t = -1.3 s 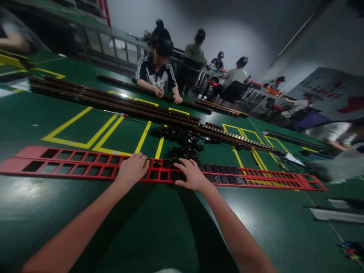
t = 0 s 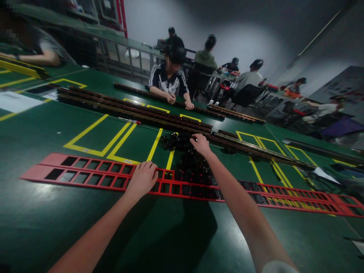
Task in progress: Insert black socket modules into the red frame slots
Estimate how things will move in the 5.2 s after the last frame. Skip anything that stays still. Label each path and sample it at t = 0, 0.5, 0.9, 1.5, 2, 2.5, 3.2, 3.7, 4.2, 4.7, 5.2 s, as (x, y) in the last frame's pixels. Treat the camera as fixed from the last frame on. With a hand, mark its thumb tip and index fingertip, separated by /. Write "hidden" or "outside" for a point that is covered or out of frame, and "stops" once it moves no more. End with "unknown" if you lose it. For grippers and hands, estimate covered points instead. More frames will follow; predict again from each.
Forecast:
black socket module: hidden hidden hidden (180, 164) (180, 170) (172, 171) (167, 172) stops
left hand: (156, 170)/(157, 170) (155, 170)/(157, 165) (156, 169)/(155, 163) (156, 170)/(157, 164) (158, 173)/(156, 168) (156, 170)/(157, 167) (161, 176)/(163, 169) stops
right hand: (191, 139)/(192, 136) (161, 144)/(163, 137) (166, 160)/(156, 154) (178, 167)/(175, 158) (171, 176)/(174, 164) (168, 175)/(168, 169) (168, 177)/(164, 165) (167, 177)/(164, 168) (166, 177)/(164, 166) (166, 178)/(166, 169) (167, 177)/(166, 170)

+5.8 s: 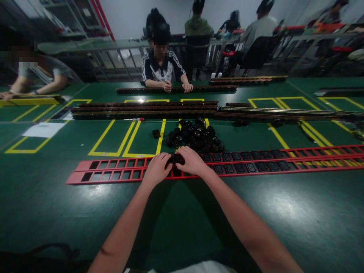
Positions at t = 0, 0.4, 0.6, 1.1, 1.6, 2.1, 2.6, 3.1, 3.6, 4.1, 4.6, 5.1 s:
black socket module: (156, 133) (156, 133) (156, 133) (156, 133) (156, 133) (156, 135) (163, 149) (173, 168) (172, 167) (177, 168) (178, 171) (178, 172)
left hand: (170, 162)/(173, 157) (170, 162)/(173, 158) (170, 162)/(173, 158) (170, 162)/(173, 158) (169, 159)/(171, 154) (161, 138)/(158, 130) (163, 152)/(164, 143) (175, 168)/(176, 160) (173, 167)/(175, 160) (181, 174)/(184, 167) stops

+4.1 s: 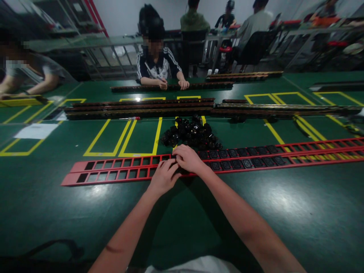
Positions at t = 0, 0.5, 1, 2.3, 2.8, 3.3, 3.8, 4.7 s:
left hand: (178, 172)/(181, 165) (176, 173)/(179, 167) (177, 174)/(180, 167) (174, 166)/(178, 159) (172, 164)/(172, 151) (172, 165)/(175, 155) stops
right hand: (178, 155)/(172, 157) (177, 155)/(173, 157) (177, 154)/(173, 156) (181, 151)/(179, 150) (179, 150)/(174, 144) (183, 148)/(184, 141) (185, 149)/(183, 144) (183, 138)/(183, 133)

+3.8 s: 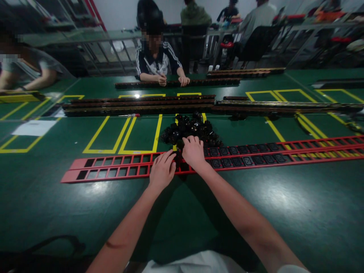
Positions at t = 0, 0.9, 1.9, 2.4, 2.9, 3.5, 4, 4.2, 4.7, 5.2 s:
black socket module: hidden hidden (173, 134) (169, 152) (168, 153) (169, 156) (169, 158) (170, 159) (173, 160) (173, 159)
left hand: (173, 162)/(176, 154) (173, 162)/(176, 155) (169, 160)/(167, 147) (165, 159)/(167, 151) (164, 158)/(165, 153) (169, 161)/(169, 151) (170, 161)/(171, 154) (171, 161)/(172, 155) (171, 164)/(175, 154) (170, 164)/(175, 153)
right hand: (185, 147)/(183, 141) (183, 135)/(184, 130) (175, 132)/(171, 131) (168, 156)/(163, 147) (170, 152)/(164, 147) (170, 152)/(166, 149) (175, 154)/(166, 151) (175, 154)/(168, 155) (177, 150)/(172, 153) (177, 151)/(172, 153)

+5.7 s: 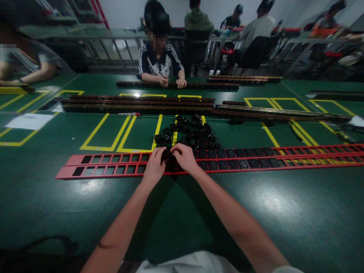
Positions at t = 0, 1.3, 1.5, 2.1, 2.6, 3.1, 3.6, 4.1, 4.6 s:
black socket module: (159, 140) (159, 140) (159, 140) (159, 140) (159, 140) (159, 140) (159, 144) (157, 157) (155, 155)
left hand: (164, 158)/(167, 147) (163, 160)/(168, 151) (163, 159)/(167, 150) (163, 158)/(168, 147) (163, 159)/(169, 152) (161, 145)/(164, 137) (162, 148)/(158, 142) (156, 159)/(161, 154) (158, 158)/(156, 151)

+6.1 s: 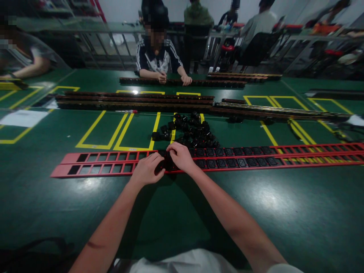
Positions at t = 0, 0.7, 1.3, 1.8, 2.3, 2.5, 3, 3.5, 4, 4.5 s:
left hand: (163, 168)/(164, 161) (164, 168)/(165, 158) (164, 168)/(166, 159) (162, 164)/(165, 159) (157, 160)/(164, 159) (158, 159)/(163, 159) (158, 160)/(162, 154) (160, 150)/(163, 139) (168, 139)/(168, 133) (171, 139)/(173, 133)

